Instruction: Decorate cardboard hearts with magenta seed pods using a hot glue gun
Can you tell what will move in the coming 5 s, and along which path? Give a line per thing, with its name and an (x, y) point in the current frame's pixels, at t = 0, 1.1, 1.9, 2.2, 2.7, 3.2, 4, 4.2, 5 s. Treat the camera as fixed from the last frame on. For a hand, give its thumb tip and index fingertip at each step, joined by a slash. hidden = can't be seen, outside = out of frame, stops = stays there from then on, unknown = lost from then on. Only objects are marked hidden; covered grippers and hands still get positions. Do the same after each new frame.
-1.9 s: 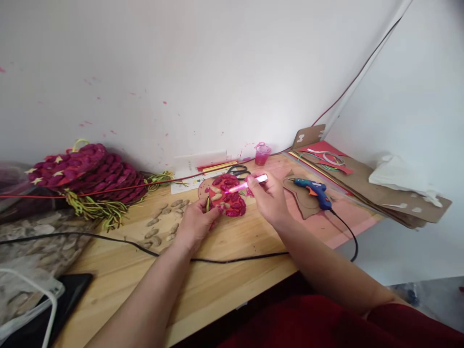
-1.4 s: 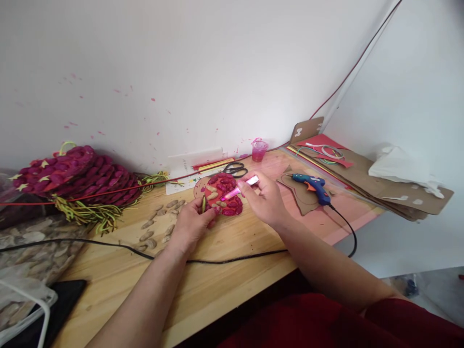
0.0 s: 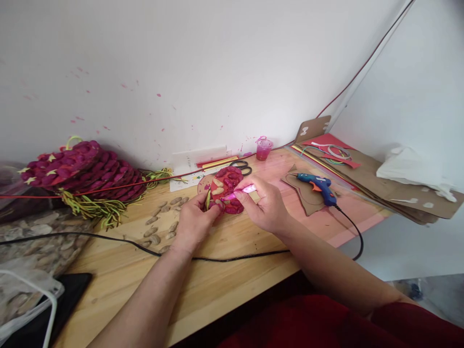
magenta pod-covered cardboard heart: (223, 190) (222, 193) (217, 185) (214, 182) stops
pink and white paintbrush: (240, 193) (239, 194) (242, 190) (244, 188) (243, 186) (244, 186) (247, 184) (245, 185) (241, 191)
left hand: (222, 204)/(223, 195) (222, 192)/(220, 199) (218, 196)/(216, 196) (216, 193)/(212, 191) (216, 193)/(211, 190) (219, 194)/(216, 190) stops
right hand: (238, 191)/(238, 192) (237, 192)/(237, 194) (241, 188)/(242, 189) (243, 187)/(242, 187) (243, 187)/(242, 186) (244, 185)/(242, 186) (245, 185)/(244, 184) (244, 186)/(243, 185) (240, 192)/(238, 193)

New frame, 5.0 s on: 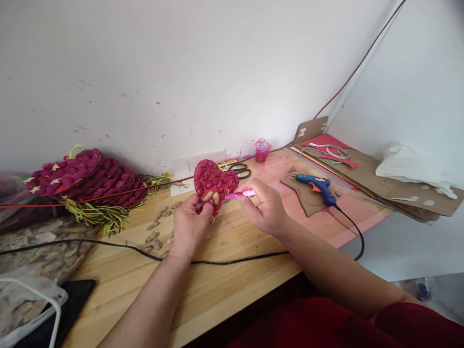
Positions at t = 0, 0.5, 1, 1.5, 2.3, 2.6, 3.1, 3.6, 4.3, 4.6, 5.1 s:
pink and white paintbrush: (240, 194) (241, 193) (239, 194) (246, 185) (248, 185) (246, 187) (247, 186) stops
right hand: (239, 195)/(237, 196) (239, 195)/(237, 196) (238, 195)/(235, 197) (245, 185)/(244, 186) (246, 184)/(246, 185) (244, 185)/(243, 187) (244, 185)/(244, 186) stops

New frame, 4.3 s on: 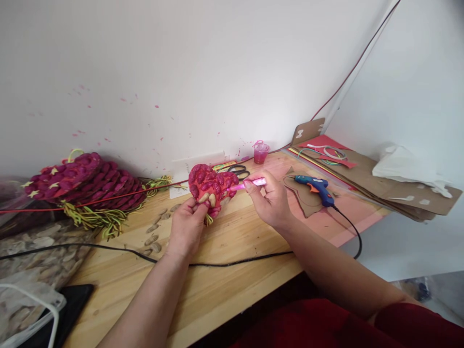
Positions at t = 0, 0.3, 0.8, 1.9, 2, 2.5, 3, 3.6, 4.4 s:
pink and white paintbrush: (247, 185) (247, 185) (247, 186) (265, 143) (264, 143) (273, 139) (245, 187) (245, 192) (242, 194)
right hand: (246, 183)/(247, 185) (246, 184)/(246, 185) (245, 184)/(244, 185) (260, 144)/(265, 145) (260, 144)/(264, 146) (272, 131)/(274, 136) (245, 187)/(245, 185) (243, 193)/(242, 192) (241, 195)/(240, 195)

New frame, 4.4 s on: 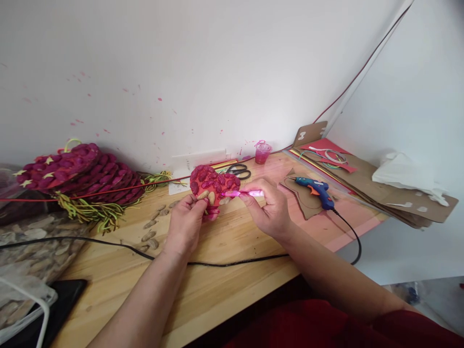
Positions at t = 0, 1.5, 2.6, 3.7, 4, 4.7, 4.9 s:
pink and white paintbrush: (244, 193) (244, 193) (251, 188) stops
right hand: (243, 194)/(242, 194) (244, 192)/(243, 193) (250, 187)/(251, 186) (252, 186)/(253, 187) stops

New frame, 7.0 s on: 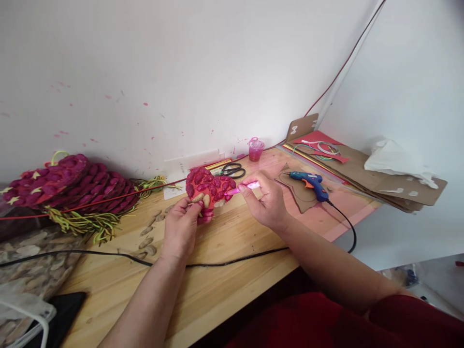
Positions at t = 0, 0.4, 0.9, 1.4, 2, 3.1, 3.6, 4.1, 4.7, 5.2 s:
magenta pod-covered cardboard heart: (210, 189) (210, 189) (209, 189) (210, 190) (210, 189) (208, 190) (204, 187) stops
pink and white paintbrush: (244, 189) (243, 190) (244, 187) (242, 190) (243, 188) (272, 136) (257, 140) (259, 138) (254, 164) (235, 195)
right hand: (242, 187)/(243, 188) (241, 188)/(242, 190) (243, 187)/(243, 187) (241, 187)/(243, 190) (242, 186)/(243, 187) (269, 131)/(270, 134) (253, 142)/(258, 142) (254, 139)/(259, 140) (256, 158)/(257, 160) (236, 196)/(236, 195)

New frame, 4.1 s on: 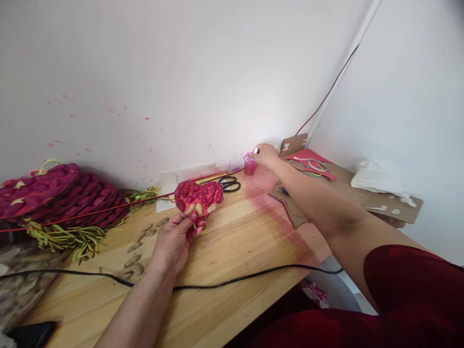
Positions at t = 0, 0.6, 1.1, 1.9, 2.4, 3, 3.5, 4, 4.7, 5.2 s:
pink and white paintbrush: (254, 154) (250, 181) (230, 211) (230, 214) (231, 215) (230, 217) (229, 218) (229, 219) (233, 212) (233, 212)
left hand: (197, 216)/(195, 212) (201, 214)/(196, 211) (202, 213)/(197, 210) (205, 215)/(200, 210) (207, 215)/(201, 210) (206, 215)/(200, 211) (202, 216)/(197, 213) (203, 216)/(196, 214) (197, 216)/(194, 216) (197, 218)/(195, 215)
right hand: (249, 154)/(254, 155) (252, 175)/(252, 177) (231, 212)/(231, 210) (229, 215)/(229, 215) (229, 216)/(228, 217) (228, 220)/(227, 220) (228, 218)/(228, 219) (227, 220)/(227, 221) (232, 214)/(231, 215) (231, 215)/(230, 214)

